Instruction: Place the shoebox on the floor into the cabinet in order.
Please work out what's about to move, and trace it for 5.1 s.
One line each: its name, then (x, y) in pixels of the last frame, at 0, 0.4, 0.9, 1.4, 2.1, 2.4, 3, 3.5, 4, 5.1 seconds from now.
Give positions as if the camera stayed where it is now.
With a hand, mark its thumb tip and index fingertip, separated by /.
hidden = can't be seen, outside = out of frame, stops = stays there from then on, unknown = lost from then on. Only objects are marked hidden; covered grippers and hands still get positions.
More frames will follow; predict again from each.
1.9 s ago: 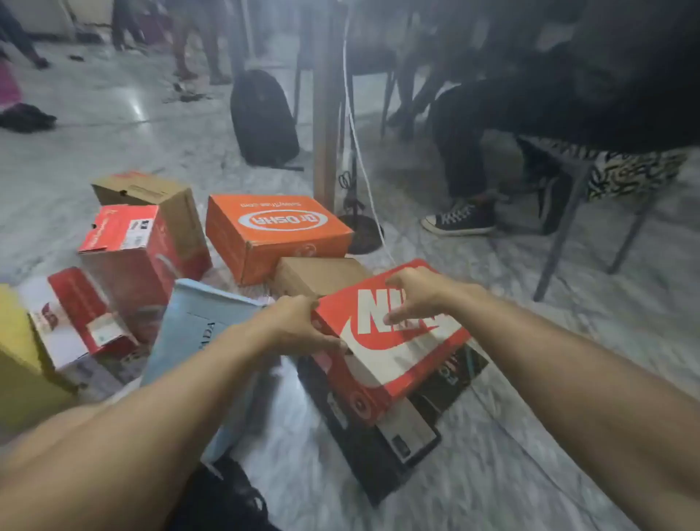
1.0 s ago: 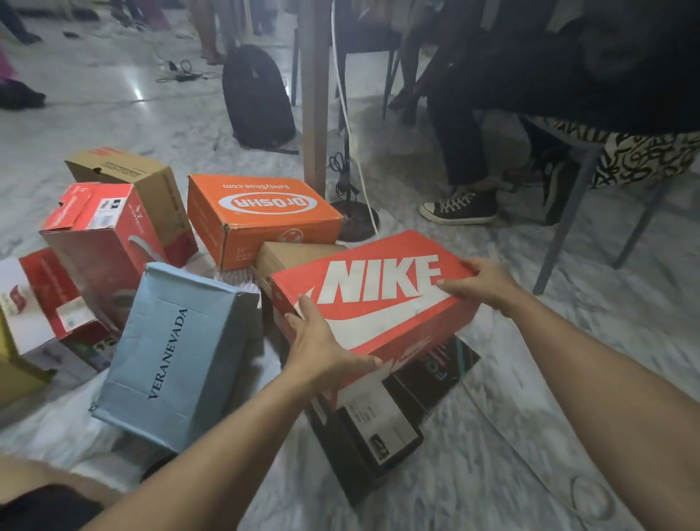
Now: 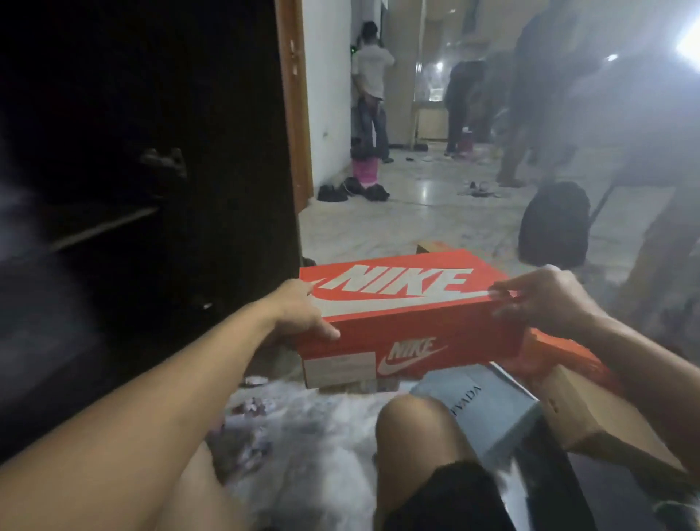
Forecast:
red Nike shoebox: (407, 315) (269, 332) (185, 350) (134, 351) (114, 334) (108, 335) (106, 330) (98, 340) stops
black Onitsuka Tiger shoebox: (585, 493) hidden hidden hidden hidden hidden hidden hidden hidden outside
left hand: (338, 341)/(333, 312) (207, 372)/(195, 337) (151, 384)/(102, 368) (116, 384)/(56, 380) (96, 365)/(52, 361) (94, 367)/(50, 361) (94, 367)/(48, 353) (174, 341)/(145, 339) (338, 322)/(316, 324) (584, 496)/(572, 478)
right hand: (491, 321)/(495, 292) (351, 320)/(349, 293) (257, 329)/(251, 309) (201, 328)/(192, 327) (153, 328)/(145, 321) (143, 341)/(131, 325) (152, 345)/(126, 317) (202, 314)/(197, 302) (364, 313)/(365, 305) outside

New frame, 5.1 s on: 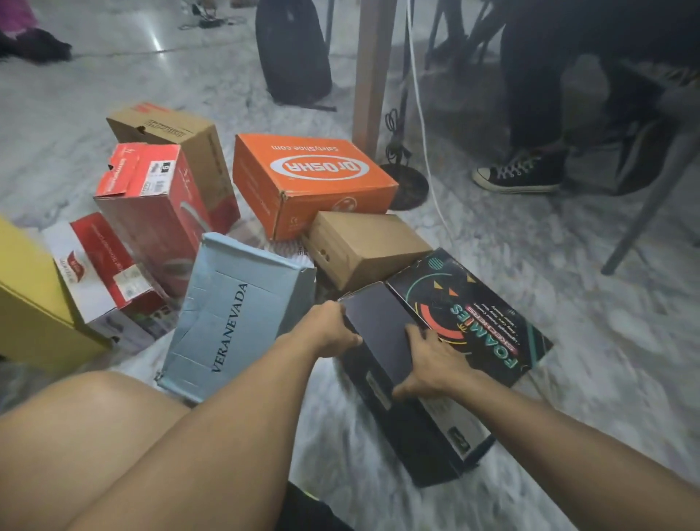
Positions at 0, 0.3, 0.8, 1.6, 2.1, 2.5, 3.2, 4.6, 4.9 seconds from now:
black Onitsuka Tiger shoebox: (405, 383) (395, 375) (405, 374) (419, 281) (26, 167) hidden hidden outside outside
left hand: (360, 337)/(350, 324) (335, 348)/(332, 333) (335, 353)/(332, 339) (299, 254)/(286, 188) (49, 225)/outside outside unknown
right hand: (389, 399)/(408, 330) (402, 402)/(409, 322) (468, 437)/(470, 359) (517, 276)/(499, 225) (327, 86)/(380, 78) outside outside outside outside

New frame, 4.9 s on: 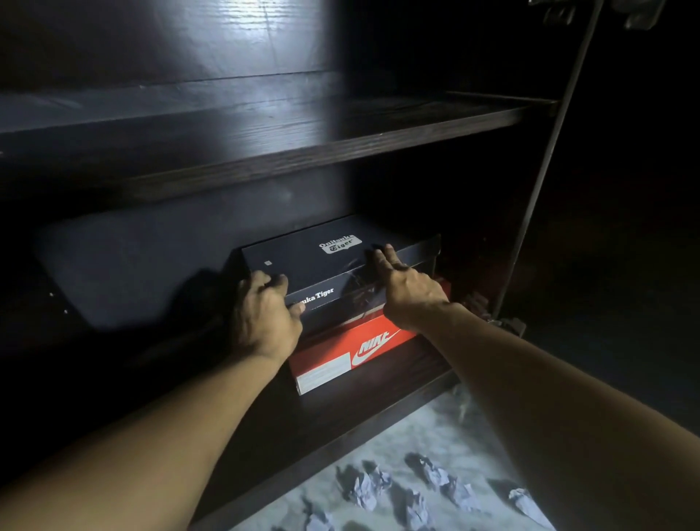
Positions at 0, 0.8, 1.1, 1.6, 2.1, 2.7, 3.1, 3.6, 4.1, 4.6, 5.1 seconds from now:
black Onitsuka Tiger shoebox: (339, 272) (348, 292) stops
left hand: (298, 303)/(280, 281) outside/(607, 436) unknown
right hand: (399, 293)/(377, 242) outside unknown

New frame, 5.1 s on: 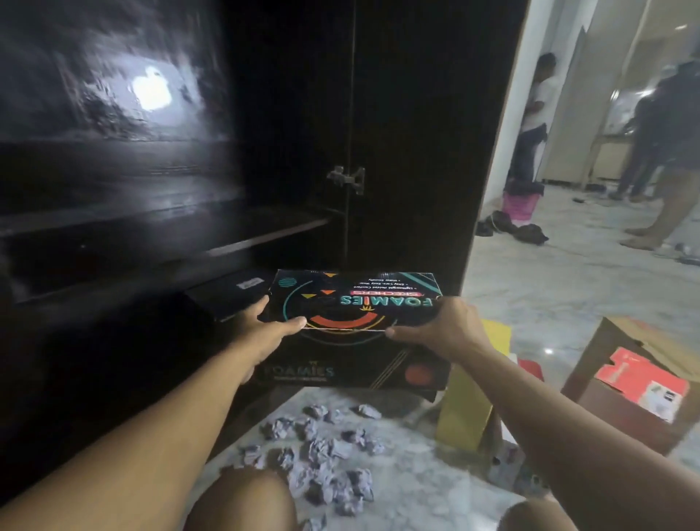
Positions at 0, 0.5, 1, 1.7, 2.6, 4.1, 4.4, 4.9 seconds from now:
black Foamies shoebox: (352, 326) (287, 302) (264, 279) (263, 275) (261, 269) hidden hidden hidden
left hand: (308, 320)/(268, 295) (250, 309)/(209, 292) (232, 296)/(197, 278) (226, 287)/(198, 278) (227, 297)/(219, 302) (552, 383)/(525, 378) outside/(694, 498) outside
right hand: (384, 330)/(414, 312) (319, 308)/(334, 292) (294, 271)/(310, 258) (282, 284)/(273, 249) (272, 279)/(262, 249) (626, 397)/(623, 380) outside outside

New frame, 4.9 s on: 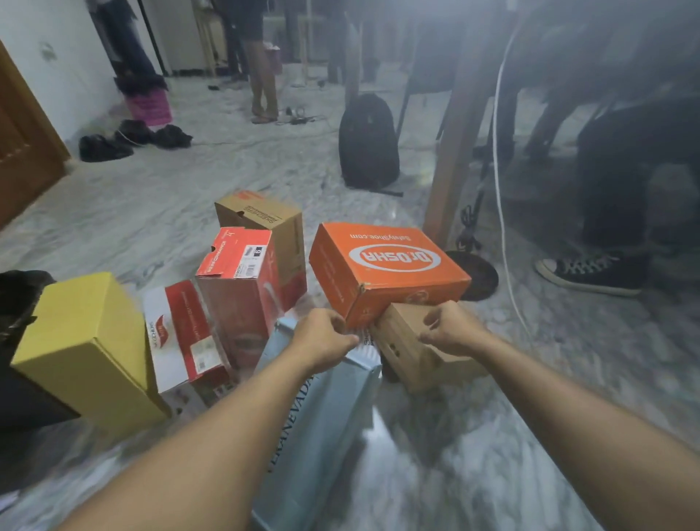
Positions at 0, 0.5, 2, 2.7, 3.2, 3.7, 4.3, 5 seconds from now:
light blue Veranevada shoebox: (312, 422) (312, 422) (312, 422) (301, 424) (292, 389) (158, 345) outside hidden
orange Dr Osha shoebox: (388, 268) (386, 263) (368, 259) (339, 278) stops
left hand: (357, 337)/(348, 331) (359, 276)/(342, 271) (328, 293)/(309, 303) (221, 404)/(244, 422) (230, 394)/(237, 401) (45, 375)/(33, 375) outside unknown
right hand: (416, 335)/(426, 324) (407, 285)/(419, 282) (410, 280)/(436, 271) (311, 355)/(317, 336) (306, 328)/(300, 318) (210, 280)/(217, 277) outside unknown

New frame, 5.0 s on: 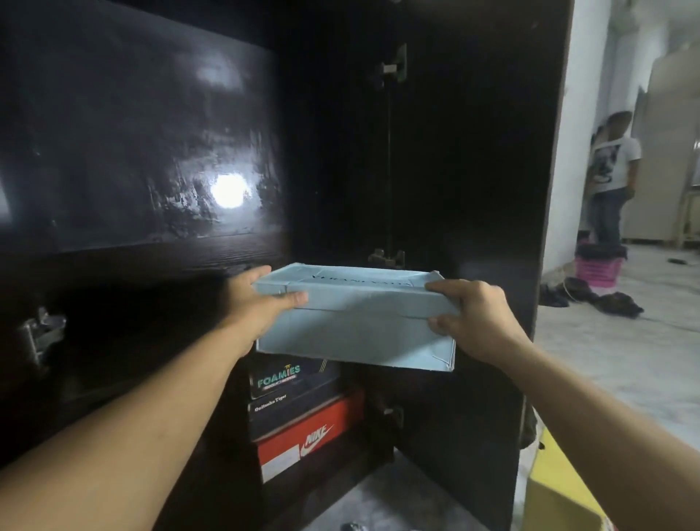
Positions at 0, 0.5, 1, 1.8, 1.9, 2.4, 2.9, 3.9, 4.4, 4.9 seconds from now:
light blue Veranevada shoebox: (355, 315) (307, 295) (299, 279) (316, 274) (317, 274) (319, 273) hidden hidden hidden hidden
left hand: (309, 296)/(270, 267) (266, 289)/(243, 275) (306, 263)/(276, 273) (323, 276)/(289, 257) (323, 275)/(291, 257) (368, 306)/(353, 301) outside/(653, 460) outside unknown
right hand: (433, 321)/(428, 285) (370, 292)/(361, 268) (346, 293)/(347, 269) (363, 288)/(347, 259) (363, 288)/(348, 255) (409, 314)/(411, 295) outside unknown

